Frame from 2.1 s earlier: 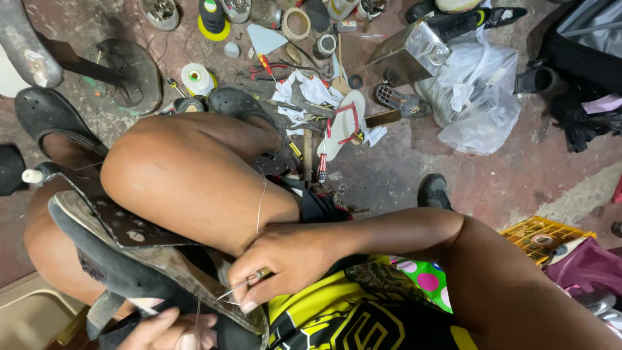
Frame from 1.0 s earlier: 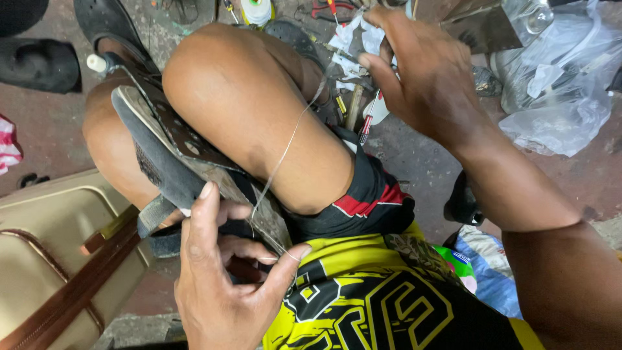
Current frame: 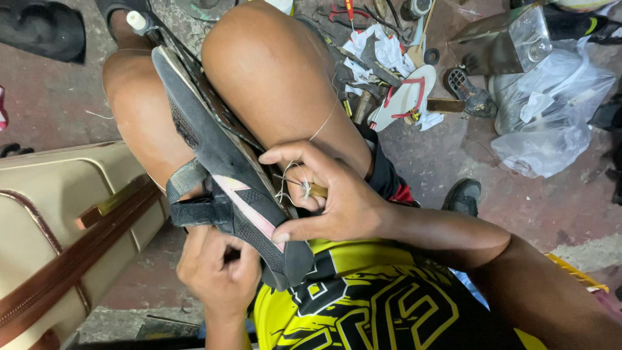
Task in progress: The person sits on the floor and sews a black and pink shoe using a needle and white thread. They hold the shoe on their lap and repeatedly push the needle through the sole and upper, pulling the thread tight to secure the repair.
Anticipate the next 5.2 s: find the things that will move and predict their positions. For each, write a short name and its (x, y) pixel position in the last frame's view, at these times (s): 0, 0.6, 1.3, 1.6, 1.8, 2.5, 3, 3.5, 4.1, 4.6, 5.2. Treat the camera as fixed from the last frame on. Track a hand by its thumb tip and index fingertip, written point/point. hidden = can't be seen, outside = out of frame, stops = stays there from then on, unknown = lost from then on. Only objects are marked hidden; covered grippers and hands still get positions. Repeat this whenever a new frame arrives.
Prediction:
black and pink shoe: (233, 175) (224, 173) (221, 172) (224, 172) (231, 167) (256, 162) (220, 170) (223, 172) (233, 157) (226, 177) (230, 188)
sewing awl needle: (309, 189) (312, 184) (306, 184) (305, 182) (307, 177) (333, 161) (324, 162) (325, 143) (312, 138) (279, 150) (269, 146)
white thread: (290, 173) (292, 176) (292, 194) (290, 196) (295, 192) (303, 187) (292, 187) (297, 167) (283, 146) (324, 116) (331, 116)
left hand: (246, 231)/(238, 243) (250, 242)/(241, 237) (260, 231)/(235, 224) (244, 238)/(247, 245) (194, 246)/(207, 253) (209, 250)/(186, 238) (246, 222)/(251, 222) (258, 229)/(257, 228) (209, 249)/(224, 248) (270, 227)/(269, 229) (260, 229)/(255, 215)
right hand: (279, 241)/(265, 160) (302, 240)/(276, 136) (296, 243)/(282, 179) (298, 239)/(290, 183) (304, 233)/(297, 185) (316, 190)/(312, 180) (309, 187)/(318, 184) (317, 146)/(311, 168) (303, 145)/(313, 169) (269, 161)/(277, 178) (253, 157)/(268, 172)

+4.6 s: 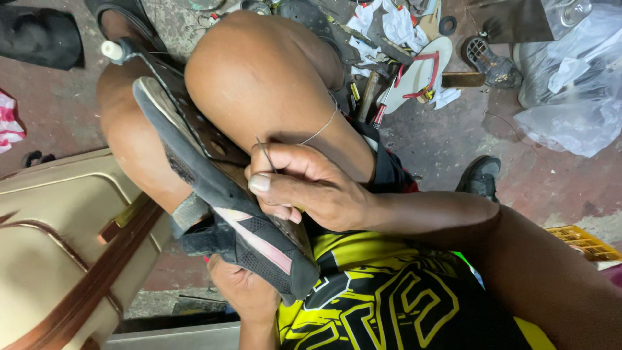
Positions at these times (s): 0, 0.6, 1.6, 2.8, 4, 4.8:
black and pink shoe: (222, 196) (227, 203) (224, 191) (230, 185) (263, 175) (245, 183)
sewing awl needle: (272, 170) (263, 166) (299, 215) (282, 218) (326, 180) (324, 185)
white thread: (319, 130) (327, 128) (343, 134) (343, 134) (202, 230) (241, 269)
left hand: (271, 237)/(270, 237) (262, 237)/(257, 223) (231, 259)/(226, 221) (277, 255)/(258, 243) (260, 236)/(241, 233) (201, 277)/(219, 278)
right hand: (262, 183)/(271, 199) (247, 178)/(263, 191) (291, 223)/(265, 216) (292, 223)/(276, 218) (316, 194)/(303, 188) (313, 200)/(300, 196)

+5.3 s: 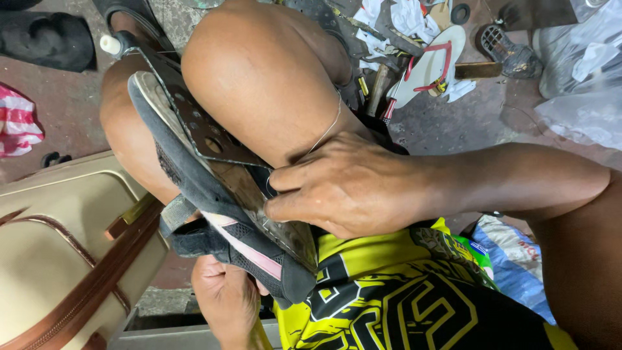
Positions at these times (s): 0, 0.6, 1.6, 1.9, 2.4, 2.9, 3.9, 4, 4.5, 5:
black and pink shoe: (219, 199) (217, 201) (210, 205) (210, 203) (207, 207) (207, 197) (217, 201) (223, 195) (241, 183) (225, 188)
sewing awl needle: hidden hidden (305, 192) (294, 201) (276, 216) (265, 243) (323, 171) (318, 179) (310, 193) (321, 185)
white thread: (328, 128) (325, 129) (278, 206) (287, 210) (244, 235) (332, 135) (286, 184) (276, 191) (291, 188) (271, 174)
left hand: (237, 246)/(248, 249) (253, 249)/(263, 259) (199, 290)/(176, 290) (282, 220)/(270, 218) (198, 270)/(174, 259) (298, 253)/(229, 186) (214, 281)/(217, 267) (237, 252)/(228, 244) (210, 253)/(215, 287) (244, 236)/(213, 242)
right hand: (306, 225)/(275, 214) (302, 229)/(287, 206) (304, 199)/(332, 170) (297, 216)/(328, 183) (275, 233)/(274, 220) (268, 259)/(271, 246) (318, 171)/(289, 148) (312, 202)/(286, 157) (291, 239)/(272, 161) (315, 238)/(284, 137)

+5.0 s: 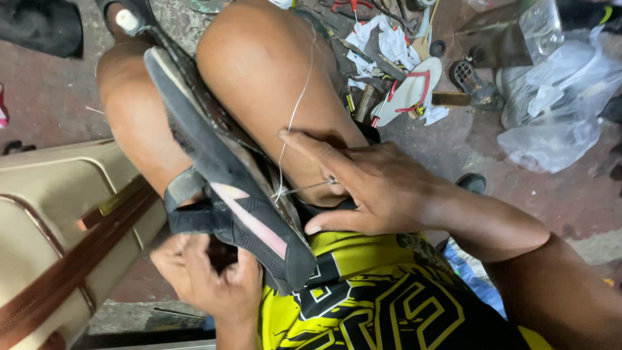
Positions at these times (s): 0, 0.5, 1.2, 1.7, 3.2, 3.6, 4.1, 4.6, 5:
black and pink shoe: (229, 177) (221, 177) (246, 177) (242, 177) (272, 181) (241, 182) (225, 188) (224, 186) (231, 189)
sewing awl needle: (326, 182) (288, 188) (314, 178) (315, 180) (316, 163) (286, 147) (310, 202) (290, 206) (289, 203)
white thread: (282, 165) (272, 200) (302, 190) (300, 192) hidden (318, 95) (314, 103) stops
left hand: (239, 229)/(207, 234) (241, 230)/(243, 236) (235, 232)/(229, 232) (207, 255)/(226, 249) (315, 228)/(292, 219) (289, 232)/(267, 213) (229, 262)/(213, 219) (232, 274)/(228, 246) (265, 270)/(250, 245)
right hand: (315, 234)/(294, 132) (284, 256)/(267, 177) (305, 212)/(292, 189) (305, 198)/(315, 192) (324, 139)/(308, 167) (290, 156)/(273, 173) (300, 207)/(270, 200) (301, 208)/(268, 198) (310, 219)/(271, 206)

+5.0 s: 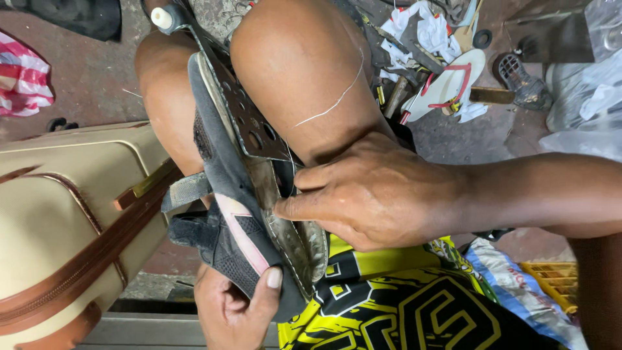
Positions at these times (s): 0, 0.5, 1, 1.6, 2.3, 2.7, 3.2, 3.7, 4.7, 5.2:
black and pink shoe: (243, 190) (244, 186) (248, 189) (250, 196) (254, 191) (253, 189) (252, 181) (252, 181) (260, 182) (269, 168)
sewing awl needle: (300, 211) (299, 207) (297, 204) (318, 193) (301, 200) hidden hidden hidden hidden (348, 188)
white thread: (334, 103) (334, 103) (334, 92) (323, 96) (332, 95) (330, 97) (331, 93) (326, 96) (314, 101) (291, 193)
left hand: (273, 273)/(260, 245) (293, 253)/(265, 226) (218, 275)/(226, 271) (256, 230)/(235, 223) (236, 242)/(253, 234) (254, 235)/(255, 232) (264, 235)/(272, 241) (256, 235)/(259, 229) (266, 219)/(262, 218) (312, 216)/(288, 192)
right hand: (321, 228)/(281, 213) (301, 222)/(289, 209) (311, 215)/(298, 202) (314, 208)/(296, 202) (310, 204)/(296, 198) (315, 220)/(293, 206) (329, 223)/(306, 200) (300, 213)/(334, 187) (316, 241)/(338, 208) (315, 204)/(342, 196)

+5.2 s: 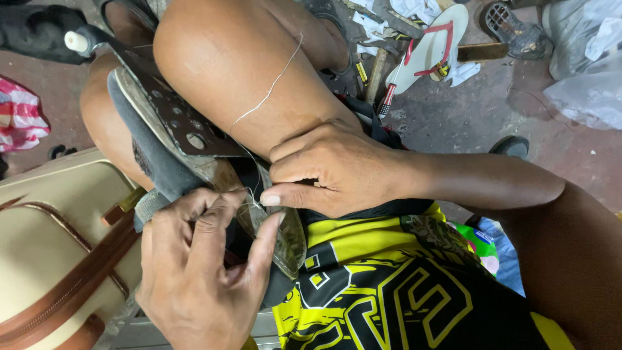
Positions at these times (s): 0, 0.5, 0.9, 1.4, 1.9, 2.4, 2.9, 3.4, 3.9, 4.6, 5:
black and pink shoe: (190, 180) (195, 187) (195, 187) (195, 187) (195, 200) (184, 187) (178, 181) (200, 204) (246, 183) (223, 182) (218, 186)
sewing awl needle: (303, 183) (273, 212) (248, 189) (254, 201) (266, 204) (250, 236) (278, 202) (309, 165) (313, 183) (289, 189) (310, 182)
white thread: (253, 196) (247, 212) (226, 211) (221, 228) (210, 232) (279, 128) (251, 156) (270, 190) (215, 233) (271, 173) (279, 146)
left hand: (271, 217)/(236, 198) (221, 208)/(210, 211) (201, 244)/(181, 237) (189, 260)/(183, 245) (172, 265)/(155, 245) (276, 247)/(208, 183) (278, 243)/(170, 178) (164, 264)/(144, 254) (210, 236)/(186, 254) (236, 231)/(212, 223) (241, 221)/(234, 223)
right hand: (269, 204)/(301, 191) (288, 219)/(317, 196) (292, 185)/(277, 169) (273, 212)/(281, 207) (255, 219)/(247, 197) (247, 242)/(249, 226) (334, 149)/(306, 147) (308, 172)/(271, 137) (298, 226)/(282, 139) (271, 237)/(251, 142) (303, 228)/(250, 142)

